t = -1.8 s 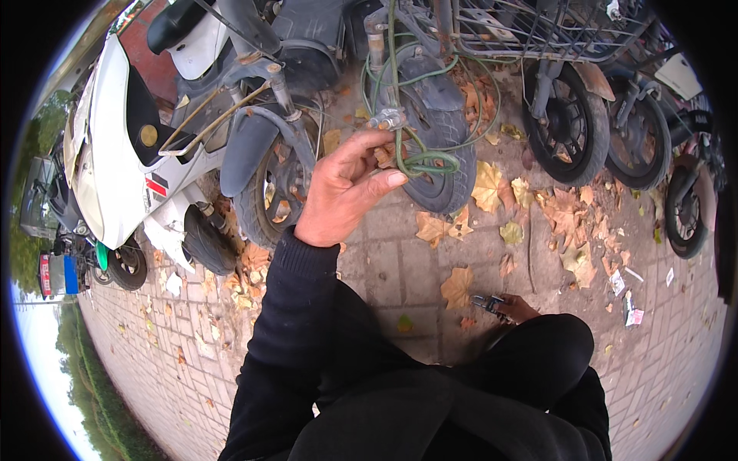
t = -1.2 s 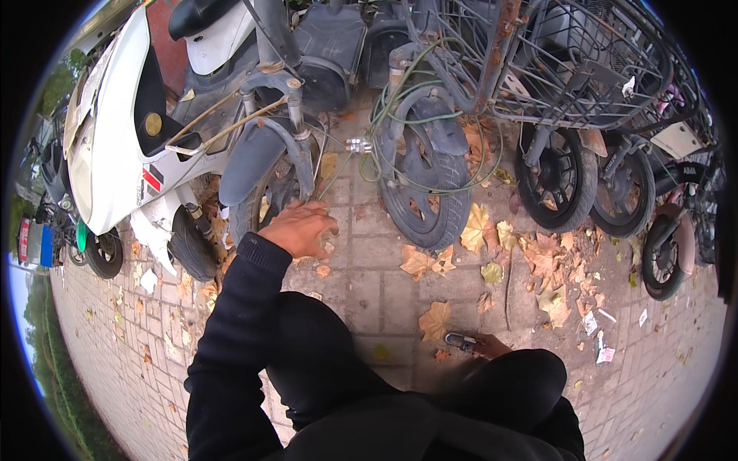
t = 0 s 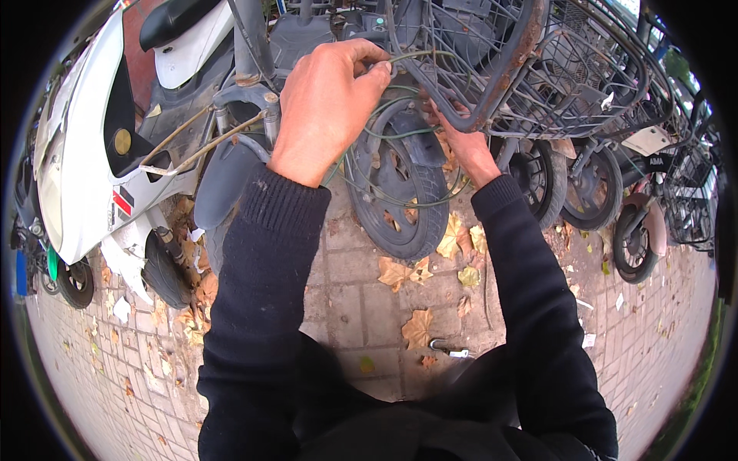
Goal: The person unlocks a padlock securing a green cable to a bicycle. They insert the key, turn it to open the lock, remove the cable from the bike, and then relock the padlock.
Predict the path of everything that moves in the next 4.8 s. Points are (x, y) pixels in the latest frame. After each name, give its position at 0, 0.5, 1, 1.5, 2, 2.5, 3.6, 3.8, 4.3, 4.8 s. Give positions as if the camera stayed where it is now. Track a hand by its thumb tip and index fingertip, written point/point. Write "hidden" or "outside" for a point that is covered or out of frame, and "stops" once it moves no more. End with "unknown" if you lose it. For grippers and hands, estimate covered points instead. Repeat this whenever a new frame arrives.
green steel cable: (398, 98) (407, 109) (410, 125) (418, 135) (438, 129) (423, 125) (431, 130) (436, 130) (423, 129) (422, 130)
left hand: (381, 71)/(371, 65) (372, 36)/(359, 38) (391, 48)/(386, 45) (394, 92)/(392, 93) (438, 120)/(435, 132) (441, 120)/(438, 127) (412, 90)/(402, 83) (422, 88)/(421, 88) (407, 83)/(398, 76) (417, 65)/(408, 47)
right hand: (430, 103)/(430, 89) (462, 128)/(437, 140) (466, 122)/(451, 143) (432, 154)/(422, 187) (392, 159)/(364, 173) (416, 155)/(393, 170) (415, 148)/(417, 171) (409, 147)/(414, 175) (426, 136)/(429, 163) (432, 140)/(428, 156)

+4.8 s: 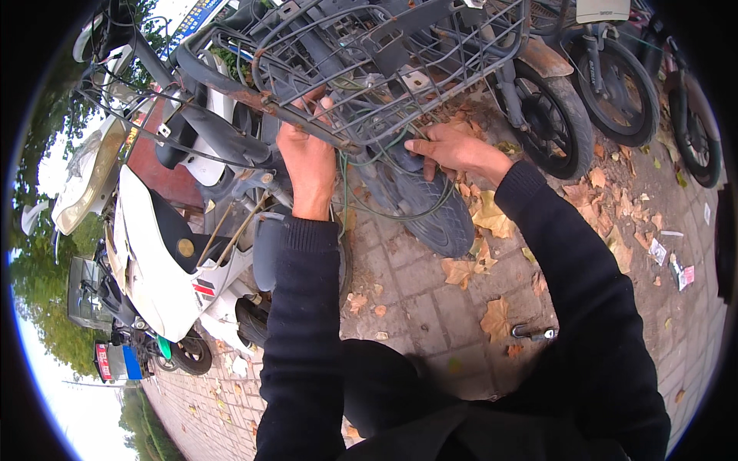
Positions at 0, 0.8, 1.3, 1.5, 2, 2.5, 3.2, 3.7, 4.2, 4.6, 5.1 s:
green steel cable: (386, 144) (383, 146) (384, 147) (387, 147) (374, 154) (363, 145) (380, 149) (380, 152) (385, 136) (399, 134) (396, 139)
left hand: (331, 101)/(321, 88) (349, 92)/(346, 74) (351, 89)/(345, 75) (354, 84)/(349, 69) (351, 70)/(348, 56) (359, 74)/(357, 63) (339, 87)/(336, 67) (327, 121)/(326, 115) (394, 143)/(400, 150) (371, 148)/(364, 142) (344, 153)/(328, 151)
right hand: (408, 144)/(418, 157) (414, 125)/(407, 111) (415, 116)/(410, 107) (411, 115)/(417, 122) (389, 141)/(381, 140) (374, 138)/(380, 158) (393, 121)/(399, 127) (403, 112)/(403, 126) (405, 118)/(407, 130) (435, 94)/(428, 104) (505, 112)/(503, 126)

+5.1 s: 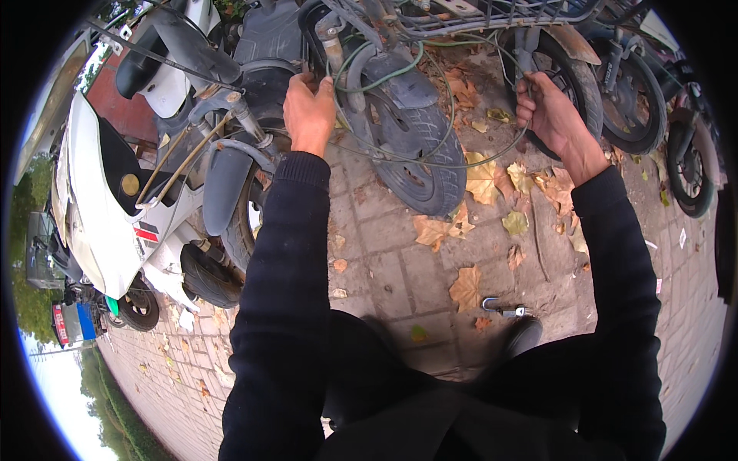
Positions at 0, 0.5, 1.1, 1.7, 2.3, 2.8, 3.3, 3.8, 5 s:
green steel cable: (398, 73) (388, 78) (394, 75) (391, 77) (399, 95) (398, 119) (400, 97) (409, 118) (440, 153)
left hand: (330, 79)/(310, 76) (330, 84)/(338, 92) (314, 78)/(315, 74) (327, 111)/(329, 117) (311, 107)/(321, 115) (333, 93)/(331, 103) (293, 135)/(295, 146) (351, 99)/(355, 103) (371, 88)/(353, 79)
right hand: (526, 75)/(521, 88) (506, 101)/(491, 130) (472, 96)/(469, 112) (416, 47)/(437, 49) (438, 78)/(454, 68) (427, 115)/(448, 100) (443, 87)/(451, 86) (429, 105)/(436, 100) (505, 100)/(491, 117)

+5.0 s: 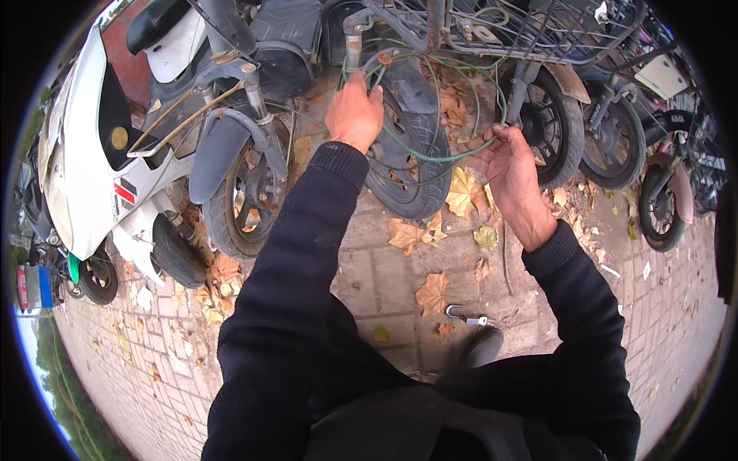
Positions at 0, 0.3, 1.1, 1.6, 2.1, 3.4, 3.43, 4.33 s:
green steel cable: (432, 158) (424, 182) (413, 131) (411, 154) (398, 180) (376, 162) (375, 162) (398, 125)
left hand: (379, 88)/(363, 77) (356, 95)/(321, 76) (338, 73)/(334, 61) (328, 75)/(326, 66) (322, 85)/(323, 75) (349, 194)/(358, 201) (359, 197)/(372, 208) (346, 212)/(356, 200)
right hand: (501, 120)/(485, 132) (467, 132)/(456, 169) (505, 76)/(493, 81) (500, 114)/(492, 126) (472, 138)/(471, 149) (372, 178)/(377, 161) (369, 178)/(373, 162) (462, 72)/(446, 71)

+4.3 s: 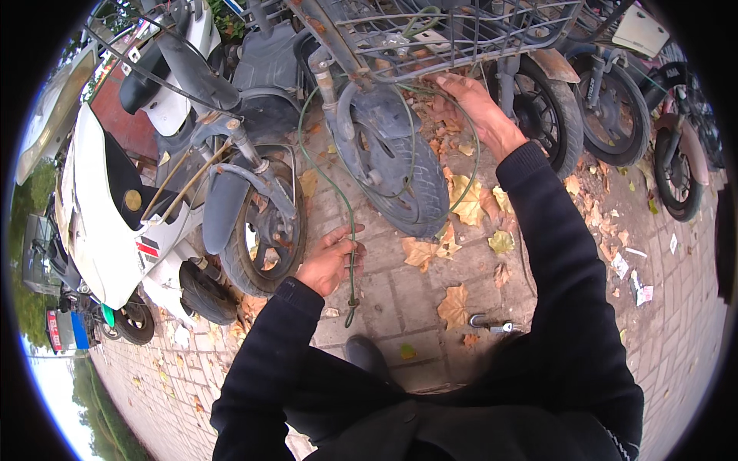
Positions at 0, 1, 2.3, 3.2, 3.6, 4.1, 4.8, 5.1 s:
green steel cable: (386, 150) (430, 141) (428, 151) (426, 165) (438, 160) (421, 180) (426, 171) (405, 180)
left hand: (352, 243)/(362, 229) (316, 162)/(314, 148) (387, 140)/(383, 153) (314, 141)/(308, 139) (310, 85)/(306, 79) (328, 119)/(320, 115) (389, 131)/(395, 136) (371, 125)/(381, 129)
right hand: (439, 82)/(423, 84) (473, 191)/(477, 177) (529, 209)/(536, 208) (505, 235)/(509, 230) (528, 234)/(531, 233) (511, 252)/(517, 250) (453, 228)/(437, 222) (445, 239)/(439, 226)

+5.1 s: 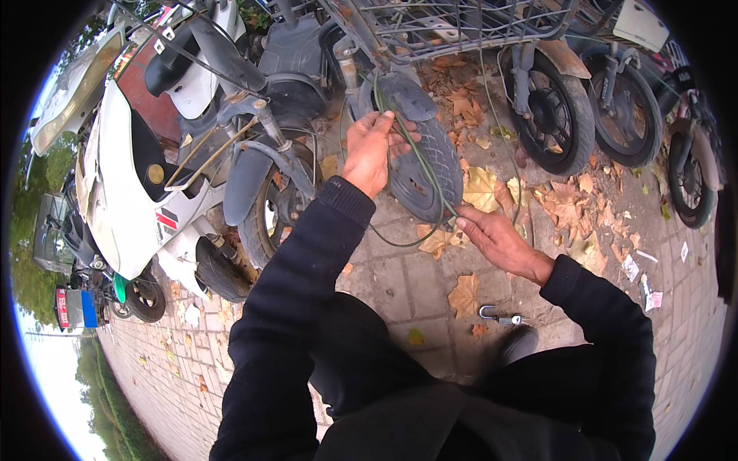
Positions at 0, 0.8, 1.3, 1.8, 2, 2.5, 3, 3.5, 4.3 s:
green steel cable: (421, 161) (457, 148) (447, 131) (447, 136) (451, 139) (439, 166) (448, 160) (436, 189) (394, 169)
left hand: (390, 110)/(400, 114) (435, 132)/(441, 130) (423, 129)/(431, 120) (430, 130)/(441, 131) (433, 132)/(443, 134) (417, 122)/(426, 132) (406, 102)/(435, 105) (380, 99)/(409, 109) (373, 110)/(384, 118)
right hand: (457, 218)/(452, 207) (507, 245)/(506, 240) (477, 187)/(467, 171) (468, 154)/(468, 148) (470, 160)/(469, 160) (468, 193)/(467, 186) (486, 188)/(479, 179) (507, 189)/(504, 163) (645, 264)/(639, 266)

